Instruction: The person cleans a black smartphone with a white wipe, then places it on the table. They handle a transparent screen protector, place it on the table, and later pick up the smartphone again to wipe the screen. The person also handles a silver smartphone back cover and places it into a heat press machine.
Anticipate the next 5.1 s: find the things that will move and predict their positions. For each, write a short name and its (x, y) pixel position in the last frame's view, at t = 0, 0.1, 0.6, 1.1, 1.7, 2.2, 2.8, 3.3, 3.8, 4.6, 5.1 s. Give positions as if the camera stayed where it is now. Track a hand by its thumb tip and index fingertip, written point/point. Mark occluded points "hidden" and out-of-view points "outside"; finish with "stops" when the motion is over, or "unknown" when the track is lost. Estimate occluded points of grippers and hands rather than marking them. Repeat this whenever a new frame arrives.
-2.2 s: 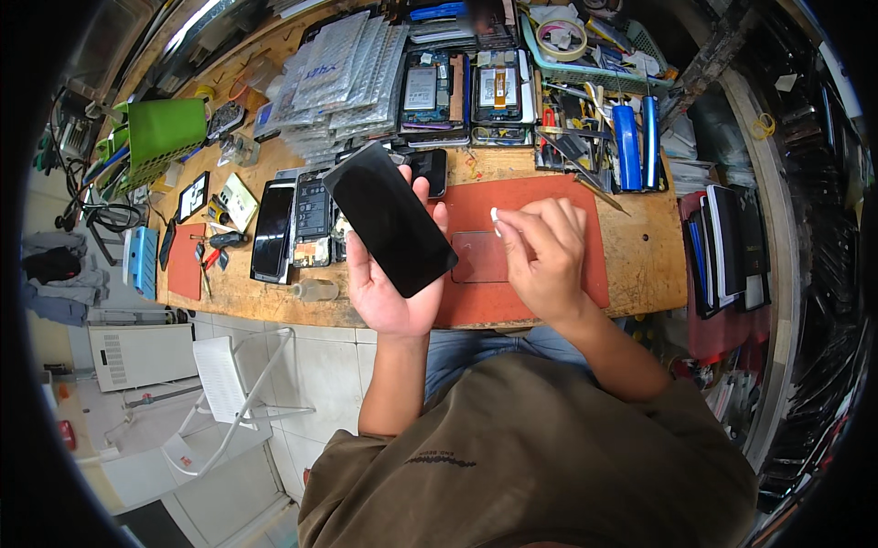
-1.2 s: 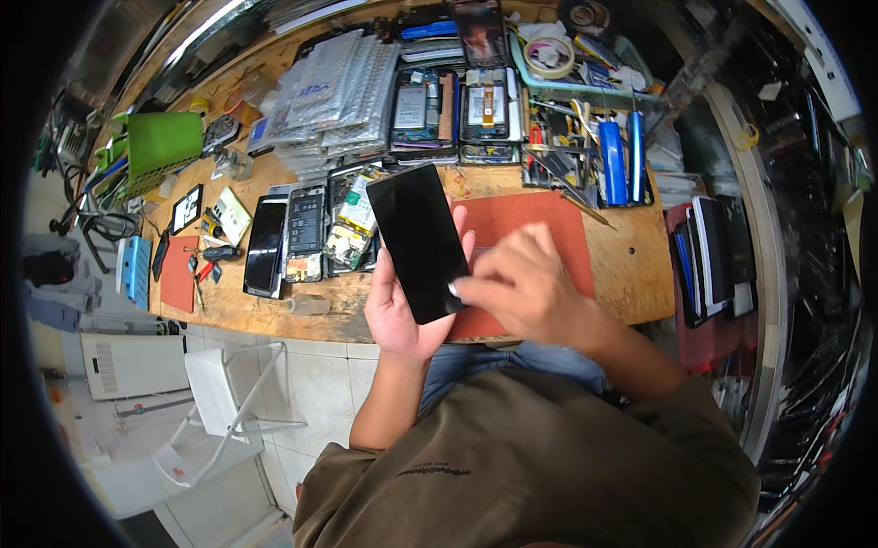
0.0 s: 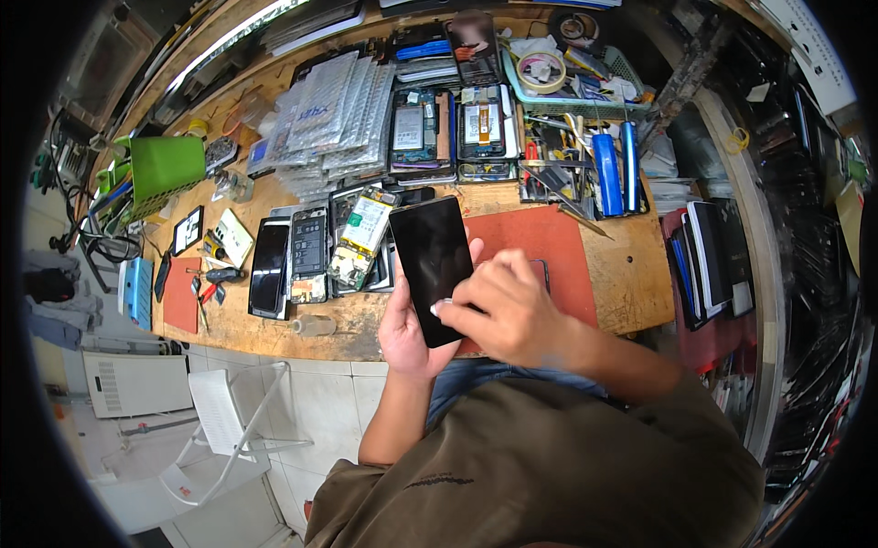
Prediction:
black smartphone display panel: (434, 270) (436, 265) (450, 298) (445, 296) (433, 283) (423, 271) (395, 235) (419, 249) (415, 260) (442, 283) (427, 258)
small white wipe: (439, 307) (424, 289) (412, 227) (403, 222) (432, 207) (427, 233) (432, 329) (464, 229) (451, 335) (401, 223) (429, 327)
left hand: (399, 279)/(418, 232) (402, 280)/(430, 235) (408, 295)/(434, 244) (402, 292)/(422, 240) unknown
right hand: (454, 319)/(442, 306) (446, 305)/(436, 293) (434, 249)/(433, 239) (432, 242)/(434, 234) (464, 223)/(453, 212) (458, 244)/(447, 239) (440, 322)/(433, 315) (478, 248)/(475, 232) (468, 350)/(456, 343) (431, 244)/(432, 239) (450, 349)/(438, 335)

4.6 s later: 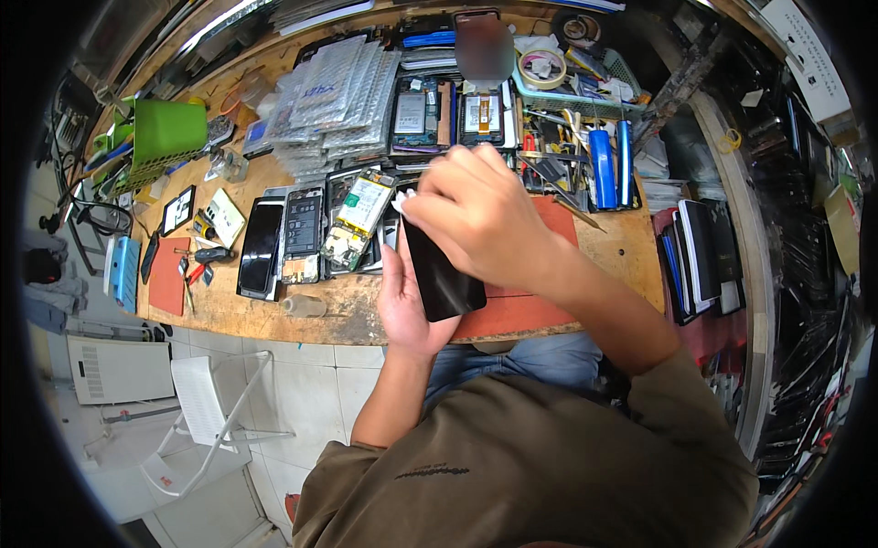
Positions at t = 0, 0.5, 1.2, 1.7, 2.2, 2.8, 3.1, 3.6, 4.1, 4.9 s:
black smartphone display panel: (438, 266) (423, 241) (427, 248) (408, 249) (409, 251) (411, 251) (442, 262) (431, 260) (416, 233) (413, 231)
small white wipe: (402, 201) (424, 309) (452, 168) (446, 324) (425, 297) (441, 336) (396, 186) (410, 222) (426, 327) (426, 320)
left hand: (378, 246)/(415, 201) (347, 256)/(398, 201) (375, 249)/(409, 204) (358, 248)/(388, 204) (366, 252)/(401, 212) (364, 250)/(390, 210) (379, 251)/(416, 205) (352, 253)/(414, 200) (337, 248)/(386, 191) (347, 247)/(374, 189)
right hand: (431, 223)/(431, 219) (444, 332)/(432, 317) (463, 179)/(464, 173) (463, 330)/(456, 326) (448, 315)/(437, 301) (458, 339)/(454, 332) (420, 201)/(414, 190) (437, 248)/(434, 239) (441, 342)/(434, 328) (433, 335)/(425, 315)

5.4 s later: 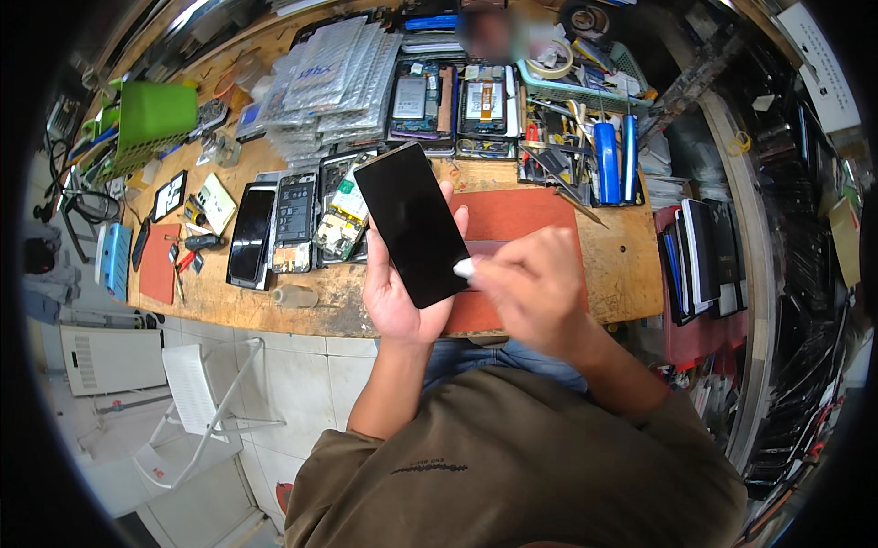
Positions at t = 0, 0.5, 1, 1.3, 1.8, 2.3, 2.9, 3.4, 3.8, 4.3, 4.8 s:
black smartphone display panel: (413, 225) (456, 246) (452, 248) (442, 264) (418, 321) (440, 370) (478, 302) (523, 263) (515, 303) (447, 305) (393, 294)
small white wipe: (465, 269) (456, 167) (449, 173) (433, 183) (466, 382) (416, 362) (520, 331) (502, 348) (485, 238) (466, 253) (422, 326)
left hand: (364, 229)/(390, 179) (395, 245)/(424, 195) (397, 245)/(433, 200) (385, 253)/(417, 204) (364, 279)/(395, 228) (357, 335)/(415, 280) (410, 284)/(446, 238) (446, 255)/(484, 217) (429, 283)/(472, 243) (402, 282)/(439, 244) (371, 277)/(397, 233)
right hand: (483, 279)/(477, 269) (471, 177)/(473, 168) (467, 182)/(471, 181) (452, 195)/(457, 192) (481, 377)/(480, 374) (437, 364)/(435, 356) (531, 336)/(532, 329) (516, 361)/(510, 352) (503, 234)/(502, 227) (491, 261)/(483, 256) (446, 335)/(431, 323)

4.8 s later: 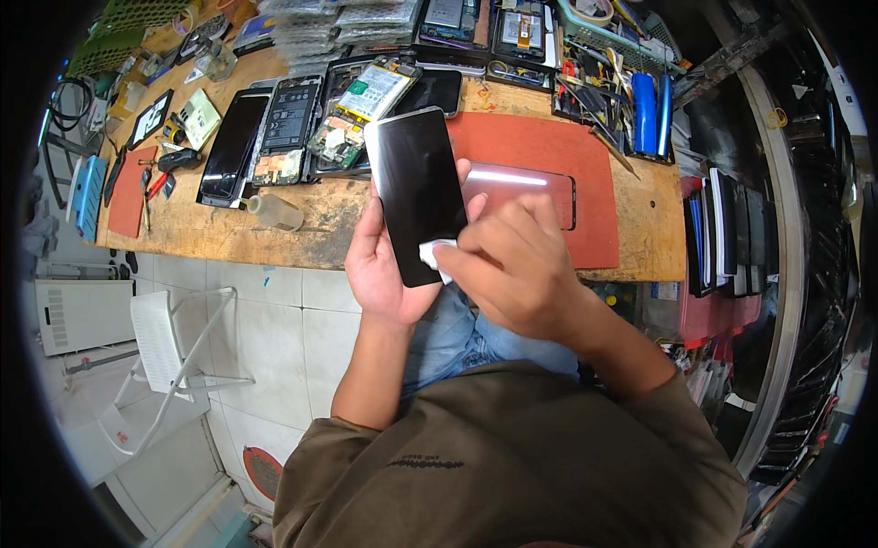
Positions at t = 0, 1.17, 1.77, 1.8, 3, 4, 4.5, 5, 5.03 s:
black smartphone display panel: (418, 195) (438, 188) (521, 371) (519, 371) (511, 362) stops
transparent black-edged screen protector: (519, 189) (519, 189) (519, 189) (519, 189) (453, 231) (475, 259) (483, 262) (488, 256) (488, 254)
left hand: (375, 194)/(414, 144) (368, 196)/(406, 148) (486, 393)/(525, 357) (490, 393)/(530, 359) (464, 278)/(430, 172) (437, 276)/(495, 210) (454, 283)/(502, 216) (478, 276)/(499, 212) (481, 273)/(497, 210)
right hand: (465, 271)/(450, 252) (507, 347)/(504, 326) (532, 293)/(542, 258) (534, 296)/(546, 262) (491, 311)/(523, 199) (537, 194)/(542, 186) (541, 198)/(549, 192) (526, 205)/(541, 194) (524, 210)/(540, 198)

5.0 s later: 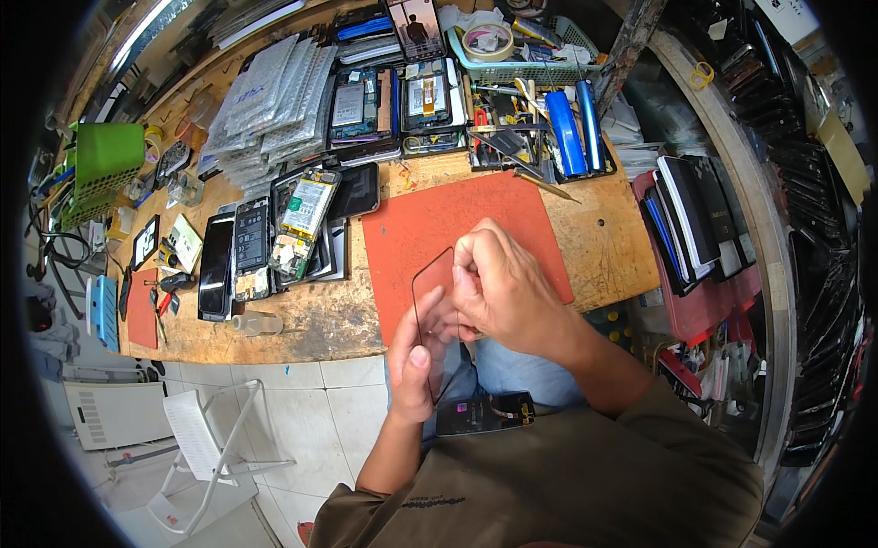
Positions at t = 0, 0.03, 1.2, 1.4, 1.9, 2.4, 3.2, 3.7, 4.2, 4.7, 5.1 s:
transparent black-edged screen protector: (442, 323) (442, 322) (414, 315) (387, 299) (297, 299) (425, 289) (447, 295) (450, 283) (449, 283) stops
clear backing film: hidden hidden hidden (425, 370) (505, 202) (523, 113) hidden hidden hidden hidden hidden
left hand: (414, 352)/(437, 284) (416, 349)/(435, 282) (372, 308)/(390, 259) (326, 285)/(361, 241) (253, 318)/(264, 251) (417, 316)/(349, 258) (322, 332)/(345, 272) (327, 330)/(331, 277) (395, 365)/(392, 345) (387, 346)/(387, 345) (292, 383)/(281, 385)
right hand: (453, 274)/(462, 261) (452, 279)/(461, 266) (455, 330)/(442, 316) (467, 419)/(455, 411) (522, 166)/(519, 167) (526, 96)/(541, 76) (514, 330)/(505, 243) (500, 300)/(466, 222) (495, 304)/(463, 231) (489, 301)/(459, 229) (502, 295)/(484, 208)

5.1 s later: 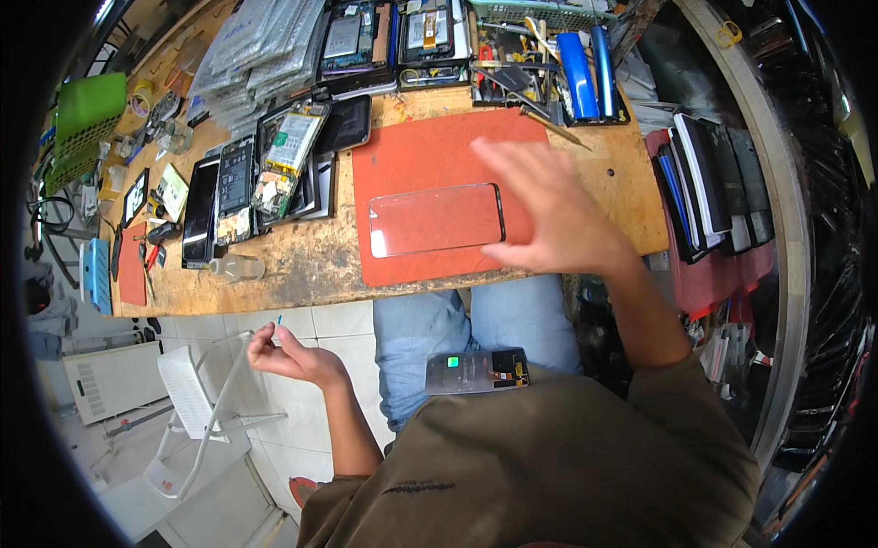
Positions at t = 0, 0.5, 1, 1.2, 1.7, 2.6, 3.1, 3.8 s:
black smartphone display panel: (477, 371) (477, 371) (477, 371) (477, 371) (477, 376) (462, 376) (620, 260) (624, 236)
left hand: (276, 332)/(265, 335) (384, 323)/(372, 296) (480, 270)/(491, 254) (479, 265)/(490, 245) (342, 324)/(358, 313) (364, 304)/(372, 291) (474, 343)/(476, 313) (572, 351)/(578, 348)
right hand: (500, 240)/(484, 143) (527, 309)/(538, 261) (518, 316)/(515, 289) (538, 313)/(536, 291) (511, 382)/(494, 343) (494, 396)/(471, 364) (659, 283)/(583, 250) (653, 267)/(587, 228)

